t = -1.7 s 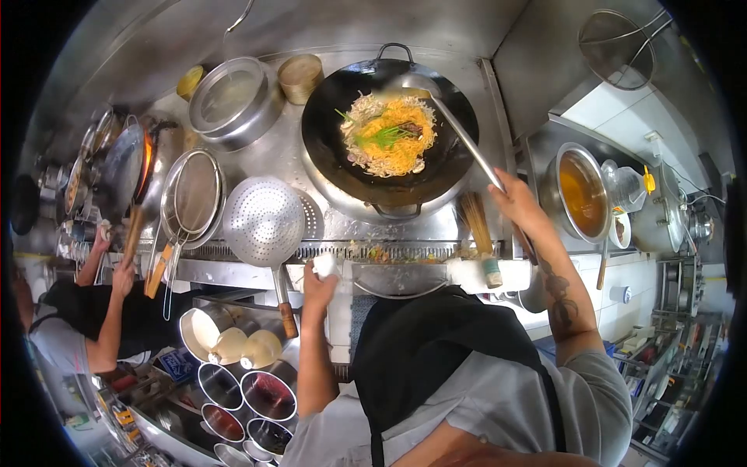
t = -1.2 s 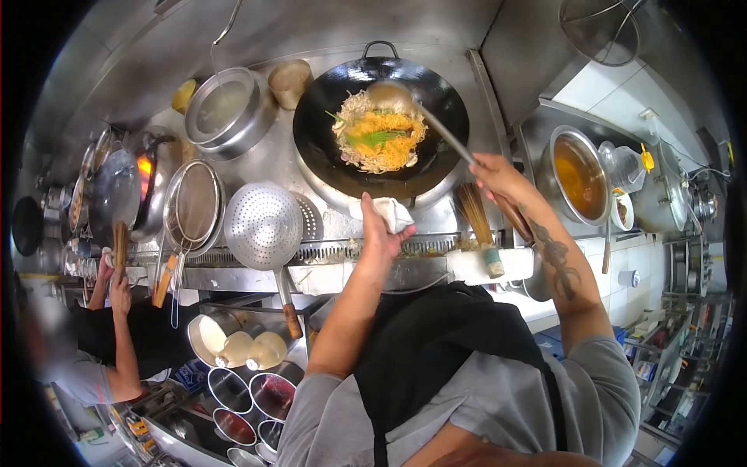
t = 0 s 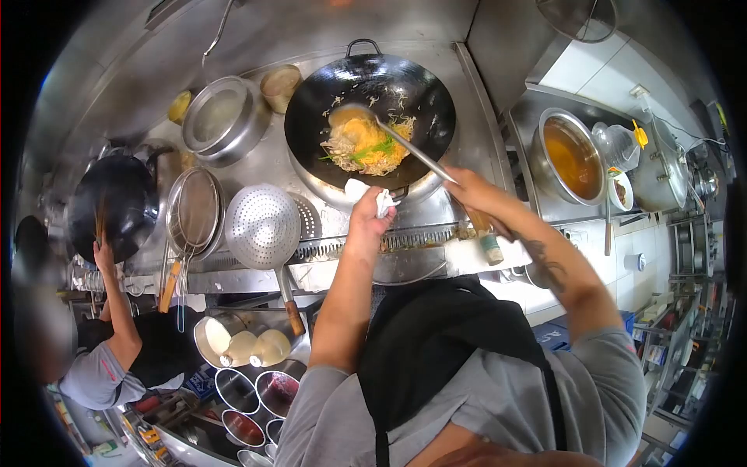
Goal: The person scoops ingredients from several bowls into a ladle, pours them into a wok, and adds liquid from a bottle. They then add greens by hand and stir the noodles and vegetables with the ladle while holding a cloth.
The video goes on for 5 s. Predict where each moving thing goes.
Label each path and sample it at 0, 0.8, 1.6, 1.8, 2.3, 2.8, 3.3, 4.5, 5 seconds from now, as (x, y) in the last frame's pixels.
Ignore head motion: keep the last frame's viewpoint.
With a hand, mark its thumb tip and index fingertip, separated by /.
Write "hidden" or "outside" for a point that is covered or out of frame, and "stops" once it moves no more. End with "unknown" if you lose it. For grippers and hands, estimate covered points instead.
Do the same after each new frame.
black wok: (370, 126) (395, 161) (376, 133) (370, 127) (381, 159) (393, 157) (396, 150) (373, 130) (385, 148)
long metal ladle: (406, 145) (459, 146) (470, 119) (432, 106) (437, 162) (441, 163) (448, 165) (426, 160) (439, 160)
white cloth: (369, 195) (397, 263) (365, 205) (368, 193) (385, 227) (395, 249) (389, 223) (369, 192) (383, 228)
left hand: (380, 185)/(382, 187) (404, 250)/(409, 245) (376, 197)/(381, 194) (381, 187)/(381, 185) (393, 213)/(399, 215) (414, 244)/(415, 240) (395, 210)/(405, 207) (380, 184)/(378, 184) (393, 218)/(398, 215)
right hand: (445, 186)/(441, 174) (513, 184)/(506, 167) (542, 161)/(535, 135) (476, 136)/(474, 125) (504, 182)/(498, 169) (505, 189)/(497, 177) (511, 187)/(504, 176) (475, 193)/(469, 177) (492, 198)/(483, 177)

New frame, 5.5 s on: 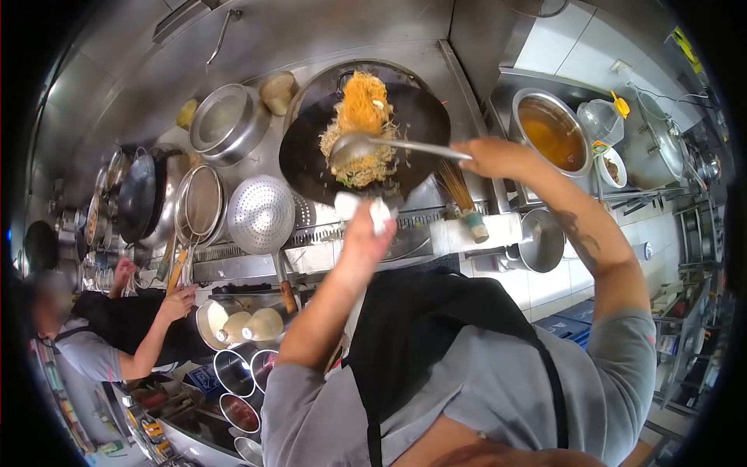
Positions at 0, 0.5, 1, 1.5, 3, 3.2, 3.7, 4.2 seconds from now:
black wok: (364, 142) (357, 119) (351, 118) (363, 136) (353, 120) (357, 135) (365, 134) (365, 135)
long metal ladle: (411, 146) (393, 79) (397, 131) (404, 138) (396, 129) (395, 131) (407, 134) (401, 124)
white cloth: (361, 209) (348, 178) (354, 174) (366, 213) (354, 175) (365, 198) (361, 193) (368, 216)
left hand: (367, 199)/(374, 198) (358, 171)/(360, 170) (363, 167)/(364, 166) (378, 205)/(381, 202) (365, 168)/(364, 167) (375, 188)/(379, 187) (366, 184)/(373, 183) (377, 208)/(383, 209)
right hand: (463, 164)/(456, 152) (462, 127)/(454, 100) (449, 147)/(439, 137) (454, 165)/(445, 148) (445, 144)/(434, 135) (447, 148)/(437, 134) (460, 149)/(449, 140) (457, 156)/(446, 138)

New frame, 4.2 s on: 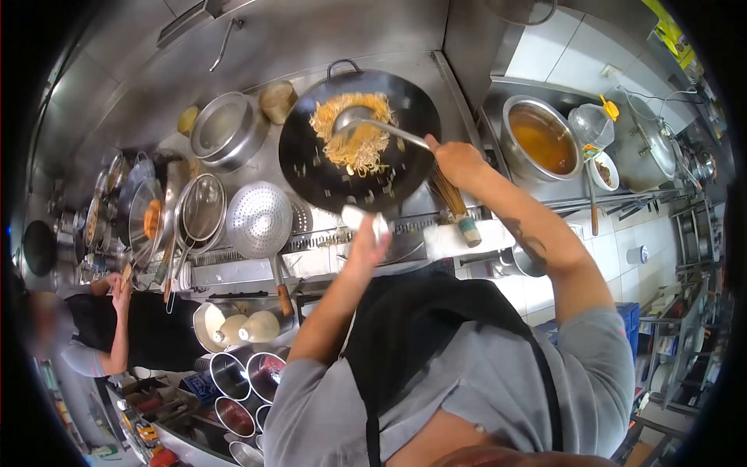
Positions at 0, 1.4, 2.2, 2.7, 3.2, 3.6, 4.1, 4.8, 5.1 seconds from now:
black wok: (361, 142) (351, 147) (361, 148) (357, 138) (354, 132) (348, 126) (355, 135) (353, 128) (349, 125)
long metal ladle: (394, 131) (395, 132) (397, 147) (401, 160) (421, 133) (354, 124) (381, 150) (427, 138) (378, 127)
white cloth: (363, 221) (362, 204) (359, 216) (351, 197) (347, 196) (349, 181) (352, 187) (345, 184) (347, 180)
left hand: (372, 213)/(378, 213) (370, 195)/(373, 193) (366, 208)/(374, 207) (359, 183)/(365, 182) (356, 188)/(360, 191) (359, 175)/(359, 174) (357, 179)/(364, 178) (354, 176)/(357, 175) (358, 173)/(356, 173)
right hand: (448, 161)/(437, 144) (446, 150)/(436, 133) (454, 165)/(444, 156) (467, 172)/(447, 152) (473, 151)/(463, 136) (376, 151)/(378, 143) (450, 171)/(435, 153) (484, 160)/(473, 143) (399, 154)/(399, 145)

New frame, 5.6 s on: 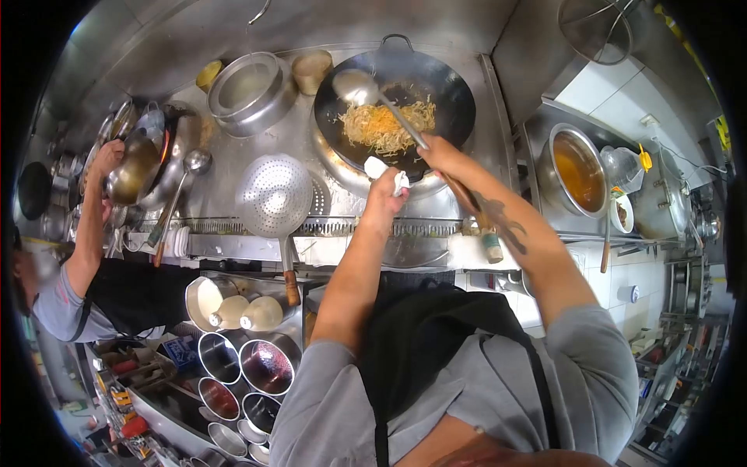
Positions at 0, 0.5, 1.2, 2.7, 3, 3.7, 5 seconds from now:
black wok: (394, 113) (407, 132) (410, 136) (407, 148) (411, 147) (410, 146) (403, 132)
long metal ladle: (400, 120) (455, 162) (479, 176) (449, 152) (454, 158) (456, 165) (475, 111)
white cloth: (385, 174) (396, 186) (394, 201) (397, 238) (395, 236) (390, 230) (386, 212)
left hand: (397, 168)/(398, 169) (408, 185)/(411, 183) (408, 190)/(411, 192) (409, 222)/(413, 215) (408, 226)/(416, 222) (398, 221)/(405, 221) (398, 207)/(401, 206)
right hand: (421, 152)/(418, 141) (524, 207)/(510, 180) (542, 207)/(529, 187) (508, 177)/(500, 162) (510, 186)/(504, 174) (516, 200)/(508, 178) (534, 163)/(528, 138)

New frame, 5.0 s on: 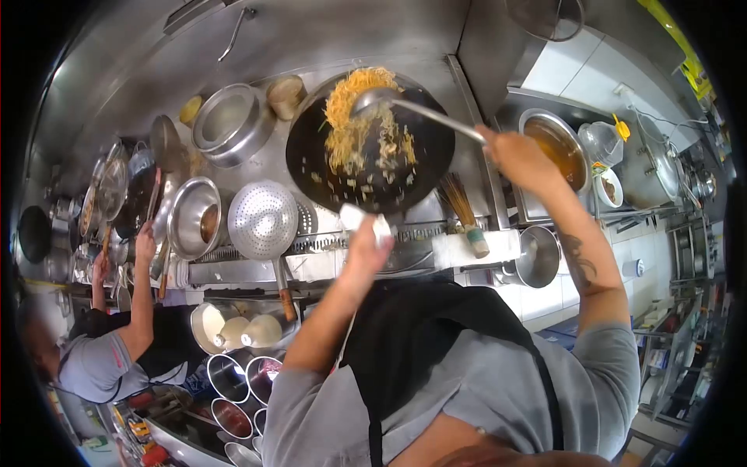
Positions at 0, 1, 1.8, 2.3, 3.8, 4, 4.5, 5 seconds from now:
black wok: (370, 144) (371, 141) (363, 130) (364, 159) (361, 127) stops
long metal ladle: (428, 112) (416, 170) (414, 110) (400, 146) (400, 124) (398, 137) (411, 114) (405, 149)
white cloth: (364, 222) (362, 199) (358, 186) (372, 226) (357, 186) stops
left hand: (374, 215)/(377, 214) (372, 192)/(375, 190) (366, 180)/(366, 180) (382, 211)/(386, 210) (366, 179)/(366, 178) stops
right hand: (493, 151)/(484, 129) (493, 188)/(476, 165) (465, 132)/(458, 118) (459, 169)/(456, 161) (440, 148)/(432, 131) (450, 170)/(442, 151) (446, 141)/(442, 127) (453, 173)/(445, 154)

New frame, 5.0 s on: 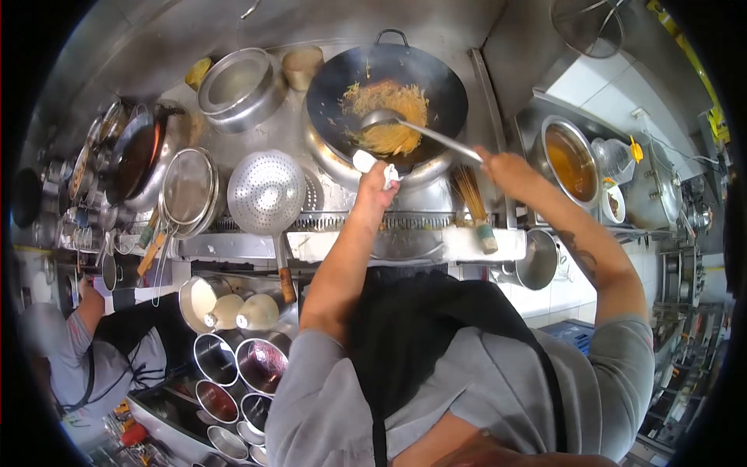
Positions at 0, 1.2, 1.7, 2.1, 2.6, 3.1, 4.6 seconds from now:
black wok: (386, 110) (401, 123) (390, 104) (388, 104) (396, 121) (402, 128) (393, 115)
long metal ladle: (434, 135) (448, 130) (466, 97) (444, 92) (445, 126) (464, 126) (443, 124)
white cloth: (375, 166) (386, 201) (376, 167) (376, 166) (388, 188) (383, 211) (384, 179)
left hand: (386, 165)/(387, 165) (396, 197)/(399, 199) (388, 163)/(387, 162) (387, 162)/(387, 160) (404, 178)/(405, 175) (392, 204)/(400, 207) (396, 170)/(398, 171)
right hand: (481, 167)/(474, 147) (493, 171)/(487, 151) (488, 135)/(488, 124) (457, 130)/(459, 123) (509, 155)/(493, 128) (516, 171)/(506, 147) (501, 155)/(490, 133)

